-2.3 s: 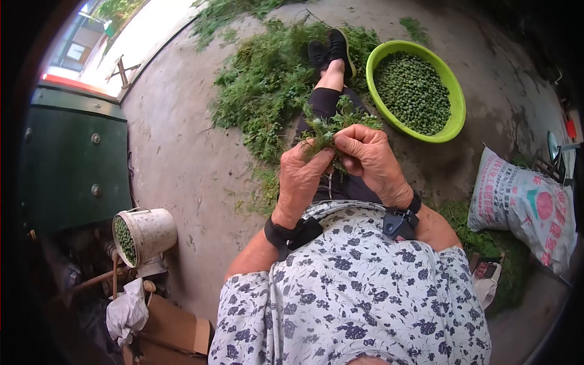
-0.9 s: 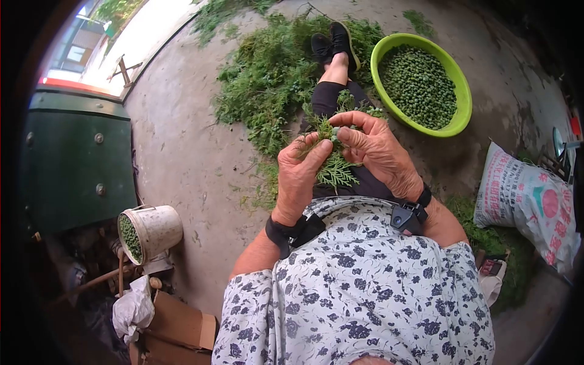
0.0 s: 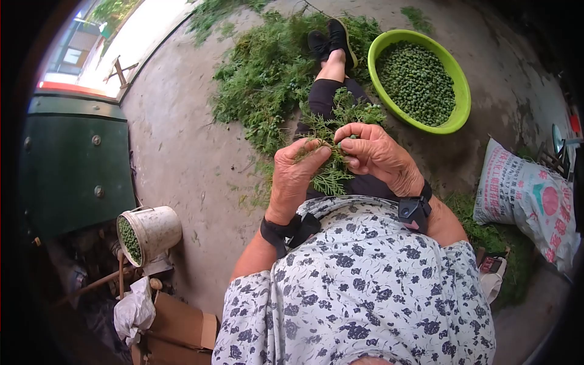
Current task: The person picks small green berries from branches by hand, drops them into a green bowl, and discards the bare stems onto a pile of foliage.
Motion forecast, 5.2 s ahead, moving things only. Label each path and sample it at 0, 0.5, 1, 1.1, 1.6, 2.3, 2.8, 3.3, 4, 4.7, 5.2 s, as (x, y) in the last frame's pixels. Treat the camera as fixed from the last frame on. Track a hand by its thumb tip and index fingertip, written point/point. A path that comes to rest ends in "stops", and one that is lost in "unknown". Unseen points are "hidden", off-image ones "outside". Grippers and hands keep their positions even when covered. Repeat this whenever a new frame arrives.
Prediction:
small green cypress sprig: (328, 160) (270, 154) (273, 168) hidden hidden hidden hidden hidden hidden hidden hidden
forked cypress branch with berries: (351, 114) (351, 114) (351, 114) (351, 114) (330, 124) (324, 106) (342, 99) (348, 114) (352, 106) (336, 111) (342, 116)
left hand: (327, 153)/(328, 148) (253, 144)/(254, 140) (259, 148)/(254, 141) (281, 149)/(281, 143) (311, 159)/(312, 155) (304, 96)/(307, 93) (318, 117)/(322, 115) (325, 131)/(328, 128) (325, 133)/(329, 129) (310, 122)/(321, 118) (312, 122)/(321, 115)
right hand: (345, 140)/(337, 139) (405, 105)/(401, 100) (442, 84)/(435, 81) (403, 99)/(399, 100) (334, 132)/(336, 131) (337, 148)/(336, 143) (354, 121)/(355, 109) (338, 121)/(335, 120) (337, 130)/(332, 117) (349, 118)/(345, 109) (341, 124)/(333, 118)

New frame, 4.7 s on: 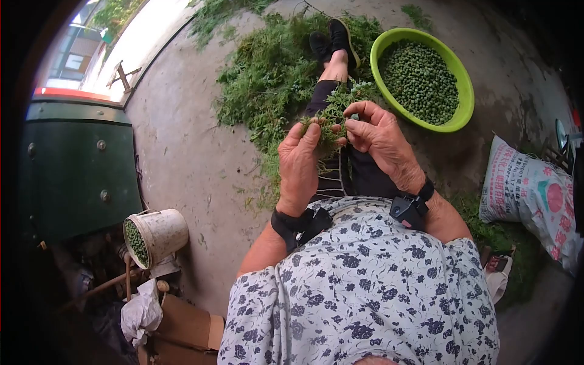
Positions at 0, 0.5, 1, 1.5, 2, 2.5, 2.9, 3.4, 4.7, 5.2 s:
forked cypress branch with berries: (334, 120) (335, 125) (341, 123) (340, 120) (337, 123) (342, 120) (341, 120) (348, 120) (350, 116) (341, 119)
left hand: (313, 125)/(325, 121) (315, 125)/(324, 117) (321, 127)/(320, 110) (329, 135)/(332, 132) (319, 131)/(326, 118) (324, 134)/(331, 127) (322, 134)/(332, 127) (317, 132)/(328, 131) (329, 134)/(340, 139) (318, 127)/(320, 118)
right hand: (352, 120)/(348, 111) (344, 126)/(336, 119) (334, 136)/(329, 129) (339, 134)/(338, 128) (346, 122)/(339, 121) (337, 136)/(332, 138) (338, 138)/(330, 142) (390, 106)/(385, 102) (364, 120)/(357, 110) (356, 126)/(350, 113)

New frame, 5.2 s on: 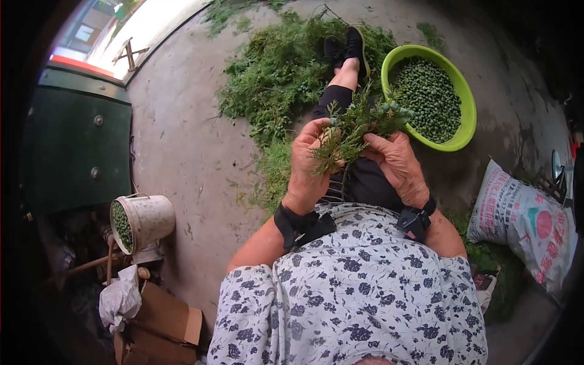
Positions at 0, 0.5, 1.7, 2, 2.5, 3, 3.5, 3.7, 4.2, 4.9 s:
forked cypress branch with berries: (356, 126) (364, 131) (377, 136) (372, 132) (349, 131) (349, 124) (350, 124) (350, 125) (339, 133) (346, 135)
left hand: (334, 131)/(336, 122) (342, 140)/(342, 132) (342, 151)/(342, 139) (330, 151)/(327, 133) (239, 126)/(225, 117) (357, 133)/(349, 118) (348, 129)/(350, 121) (346, 132)/(349, 127) (329, 120)/(332, 116) (352, 141)/(350, 128)
right hand: (369, 135)/(364, 122) (375, 147)/(381, 157) (426, 118)/(416, 109) (373, 152)/(369, 131) (362, 147)/(352, 130) (349, 151)/(344, 138) (365, 133)/(369, 118) (358, 132)/(357, 123) (425, 101)/(412, 96) (364, 145)/(359, 135)

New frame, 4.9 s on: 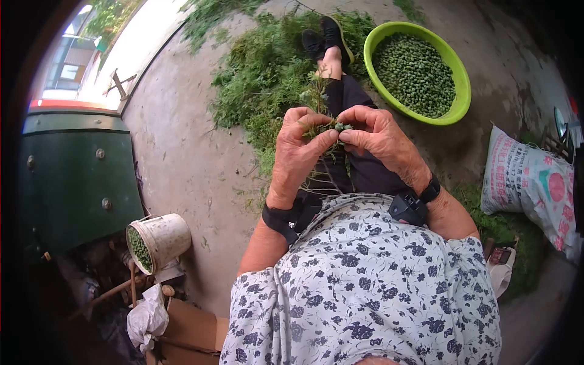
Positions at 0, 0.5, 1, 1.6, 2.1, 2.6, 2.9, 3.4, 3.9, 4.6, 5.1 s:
forked cypress branch with berries: (324, 128) (325, 122) (333, 122) (328, 119) (329, 120) (331, 118) (334, 116) (327, 119) (331, 114) (334, 115) (317, 112)
left hand: (331, 133)/(327, 120) (331, 133)/(328, 126) (333, 131)/(334, 126) (335, 134)/(332, 130) (331, 127)/(331, 127) (336, 130)/(335, 130) (339, 131)/(339, 130) (328, 125)/(330, 126) (335, 132)/(335, 129) (345, 138)/(344, 132) (331, 130)/(327, 135)
right hand: (343, 135)/(338, 126) (344, 129)/(343, 112) (346, 115)/(341, 122) (344, 121)/(340, 119) (364, 107)/(355, 102) (352, 124)/(350, 119) (351, 122)/(351, 117) (358, 113)/(355, 107) (348, 129)/(344, 127) (429, 73)/(421, 68) (324, 121)/(318, 114)

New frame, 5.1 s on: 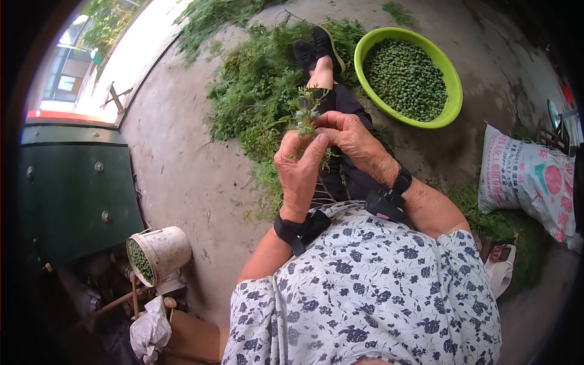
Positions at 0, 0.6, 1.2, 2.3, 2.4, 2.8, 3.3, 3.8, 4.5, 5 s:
forked cypress branch with berries: (308, 123) (299, 122) (307, 128) (308, 141) stops
left hand: (322, 140)/(318, 145) (301, 130)/(301, 124) (309, 132)/(309, 136) (301, 142)/(301, 134) (301, 148)/(299, 133) (305, 150)/(301, 132) (304, 138)/(301, 132) stops
right hand: (315, 132)/(310, 125) (308, 144)/(305, 133) (315, 128)/(314, 119) (344, 113)/(340, 111) (338, 126)/(337, 120) (324, 141)/(323, 126) (341, 121)/(336, 116) (328, 127)/(326, 129) (335, 135)/(324, 122) (327, 137)/(318, 130)

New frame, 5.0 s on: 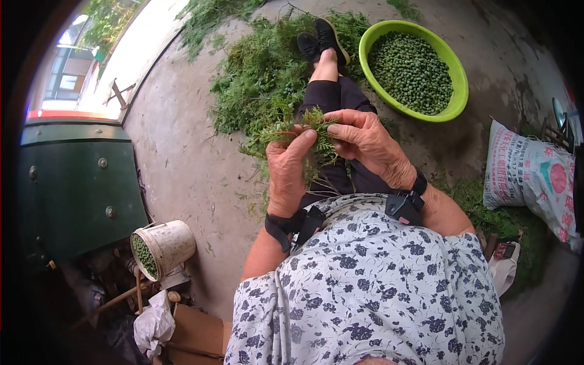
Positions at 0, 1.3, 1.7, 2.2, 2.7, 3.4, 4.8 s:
forked cypress branch with berries: (316, 135) (320, 136) (326, 134) (324, 130) (329, 137) stops
left hand: (309, 133)/(305, 126) (313, 125)/(317, 117) (324, 128)/(335, 124) (319, 126)/(326, 127) (318, 129)/(325, 128) (321, 131)/(328, 136) (325, 135)/(333, 144)
right hand: (332, 128)/(323, 121) (441, 62)/(436, 58) (331, 117)/(319, 114) (329, 116)/(323, 97) (337, 114)/(334, 94) (345, 101)/(338, 89) (335, 125)/(323, 119)

